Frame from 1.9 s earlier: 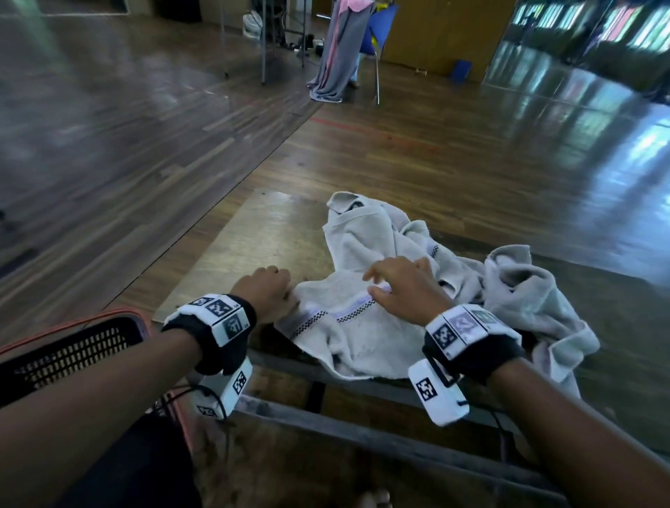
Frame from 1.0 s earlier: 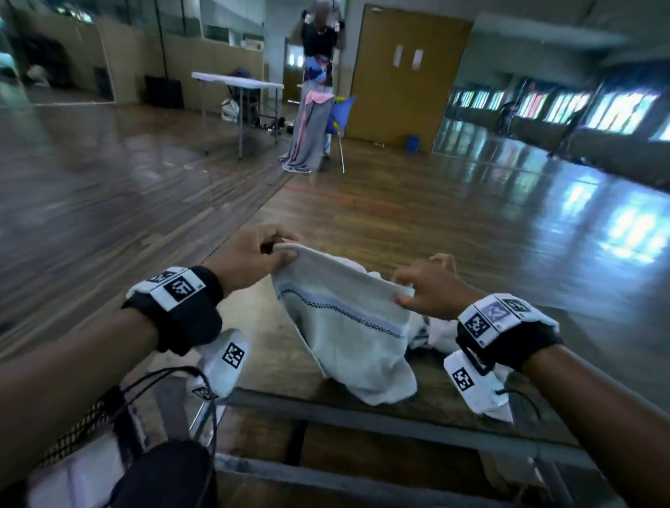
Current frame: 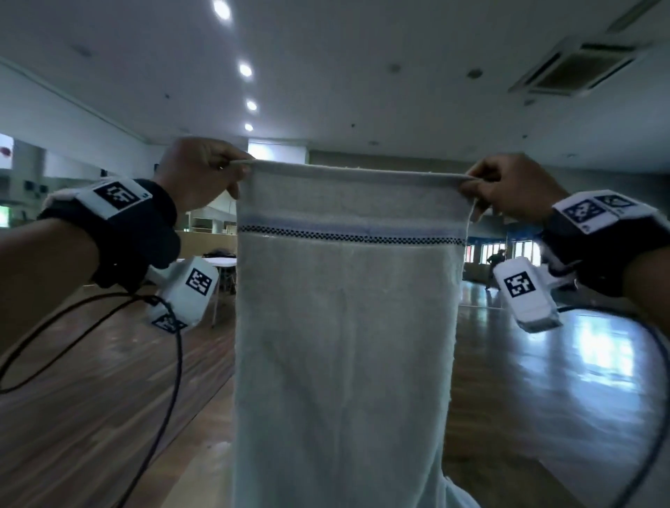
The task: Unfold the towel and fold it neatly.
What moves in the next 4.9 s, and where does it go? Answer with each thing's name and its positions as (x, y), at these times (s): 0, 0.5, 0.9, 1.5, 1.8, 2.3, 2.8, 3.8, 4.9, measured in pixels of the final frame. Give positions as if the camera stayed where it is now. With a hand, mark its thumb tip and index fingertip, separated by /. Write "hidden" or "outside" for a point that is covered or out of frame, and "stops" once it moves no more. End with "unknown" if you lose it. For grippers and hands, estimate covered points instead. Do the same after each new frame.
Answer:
white towel with checkered stripe: (348, 340) (344, 414) (352, 369) (339, 438) outside outside outside outside outside
left hand: (246, 165)/(253, 163) (250, 278)/(257, 275) (262, 220)/(257, 214) (254, 312)/(255, 314) outside outside outside outside outside
right hand: (461, 186)/(463, 186) (448, 286)/(445, 283) (461, 231)/(459, 228) (424, 320)/(420, 320) outside outside outside outside outside

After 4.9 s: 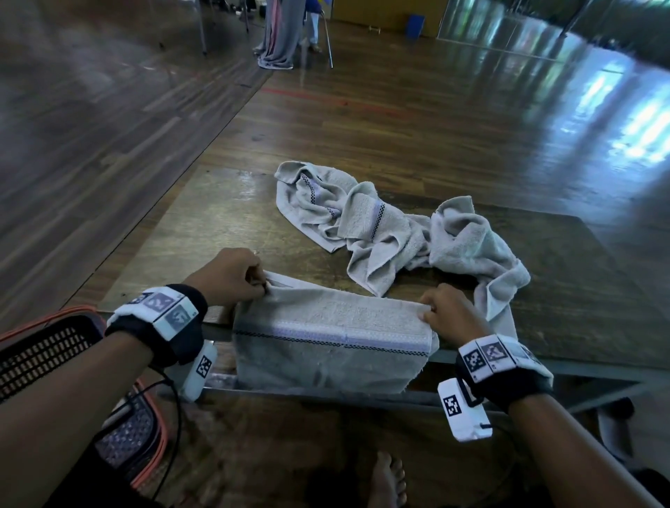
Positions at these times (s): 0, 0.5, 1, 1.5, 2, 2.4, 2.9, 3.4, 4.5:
white towel with checkered stripe: (333, 337) (330, 335) (332, 344) (335, 359) (346, 241) (345, 265) (327, 311) (318, 321) (323, 315)
left hand: (260, 287)/(258, 286) (248, 280)/(243, 281) (205, 277)/(219, 270) (160, 244)/(174, 241) (155, 51)/(171, 59) (192, 192)/(203, 190) (232, 313)/(235, 308) (221, 335)/(225, 321) (237, 278)/(238, 272)
right hand: (421, 312)/(419, 309) (436, 314)/(431, 307) (475, 320)/(476, 314) (513, 289)/(513, 285) (557, 153)/(557, 144) (500, 257)/(497, 251) (423, 318)/(420, 313) (416, 347)/(415, 347) (416, 292)/(413, 288)

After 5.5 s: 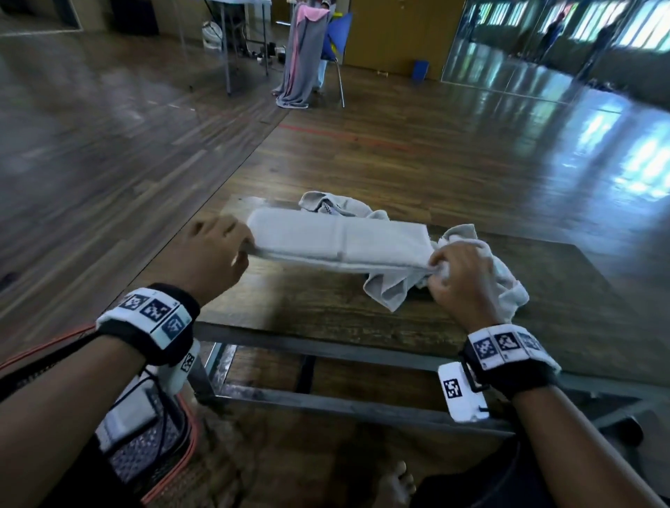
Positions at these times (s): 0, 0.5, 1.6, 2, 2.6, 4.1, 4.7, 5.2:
white towel with checkered stripe: (340, 241) (335, 288) (333, 302) (333, 302) (332, 300) (316, 302) (352, 298) (263, 264)
left hand: (243, 252)/(250, 244) (261, 302)/(269, 297) (257, 325)/(258, 322) (277, 321)/(272, 317) (307, 335)/(298, 325) (248, 313)/(233, 304) (253, 324)/(248, 332) (215, 253)/(208, 248)
right hand: (438, 274)/(434, 262) (401, 329)/(394, 321) (412, 338)/(405, 335) (386, 331)/(391, 325) (370, 338)/(370, 333) (349, 274)/(362, 262) (265, 264)/(262, 254) (262, 198)/(258, 195)

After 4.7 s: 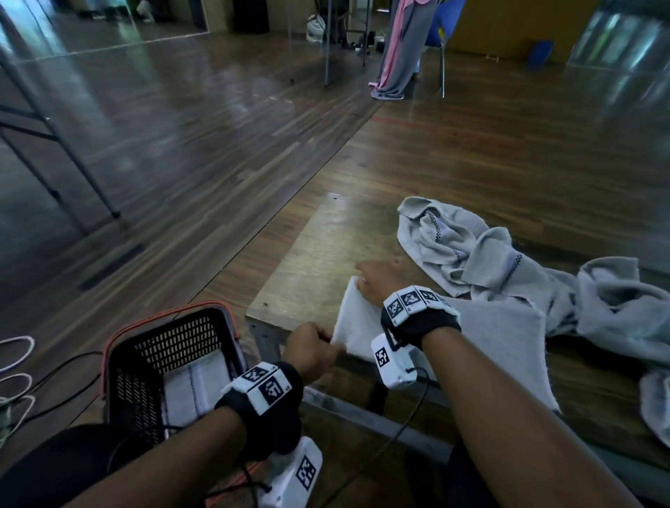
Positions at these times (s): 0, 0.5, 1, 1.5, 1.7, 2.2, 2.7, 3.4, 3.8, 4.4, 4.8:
white towel with checkered stripe: (461, 335) (364, 282) (375, 303) (379, 305) (379, 306) (382, 307) (391, 318) (422, 347) (433, 376) stops
left hand: (343, 344)/(336, 352) (315, 265)/(310, 259) (385, 340)/(382, 326) (382, 364)/(390, 346) (387, 369)/(395, 355) (393, 345)/(395, 324) (374, 318)/(372, 306) (412, 324)/(412, 322) (404, 323)/(408, 312) (393, 315)/(395, 314) (412, 332)/(415, 328)
right hand: (360, 277)/(356, 264) (371, 206)/(365, 203) (417, 275)/(415, 279) (420, 286)/(424, 283) (422, 291)/(428, 287) (434, 295)/(431, 295) (408, 375)/(409, 344) (467, 338)/(466, 310) (470, 331)/(465, 320) (471, 325)/(474, 328) (479, 338)/(472, 338)

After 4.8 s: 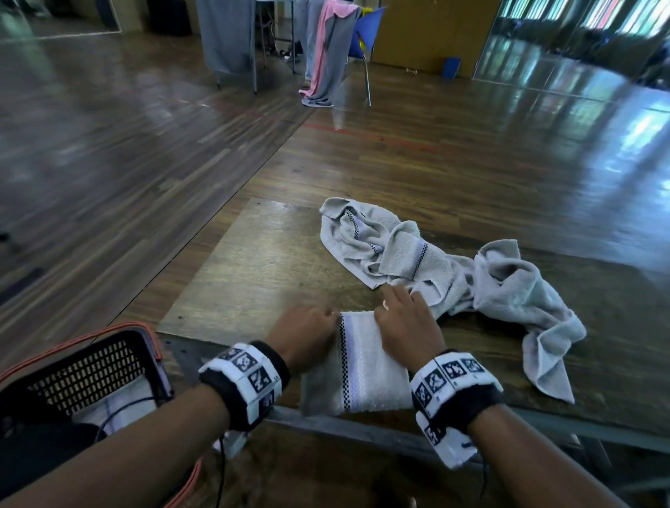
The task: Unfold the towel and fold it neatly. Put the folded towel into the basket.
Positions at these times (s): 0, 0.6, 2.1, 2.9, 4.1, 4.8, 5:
white towel with checkered stripe: (356, 361) (352, 345) (312, 325) (36, 440) (115, 413) (113, 412) (118, 418)
left hand: (330, 326)/(334, 321) (327, 333)/(323, 299) (263, 313)/(274, 300) outside (77, 427)/(64, 423) (95, 425)/(77, 430) (57, 414)/(38, 439)
right hand: (392, 323)/(387, 325) (373, 333)/(390, 299) (365, 326)/(349, 311) (104, 396)/(90, 403) (135, 389)/(147, 364) (122, 409)/(133, 394) (101, 410)/(118, 413)

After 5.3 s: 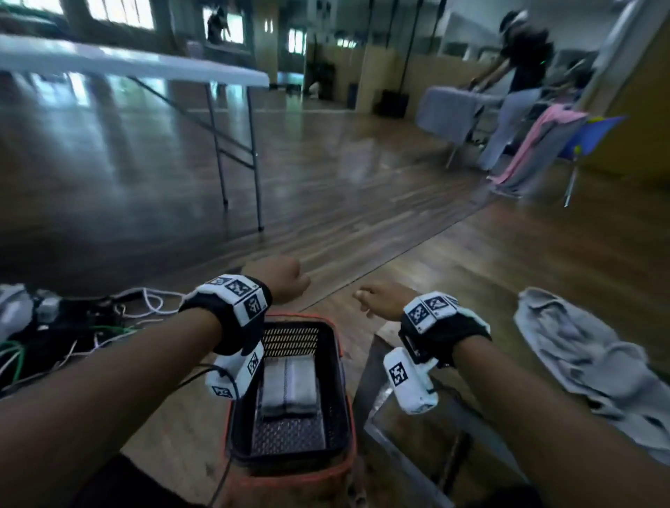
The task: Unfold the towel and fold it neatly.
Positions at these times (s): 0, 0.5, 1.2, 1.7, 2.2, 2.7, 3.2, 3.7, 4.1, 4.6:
white towel with checkered stripe: (618, 377) (618, 377) (618, 377) (643, 427) outside outside outside outside outside outside
left hand: (308, 275)/(290, 286) (531, 276)/(496, 272) (611, 391)/(592, 388) (669, 418)/(669, 414) outside outside outside (663, 251)/(640, 254) outside outside
right hand: (354, 294)/(359, 306) outside/(658, 346) outside outside outside outside outside outside unknown

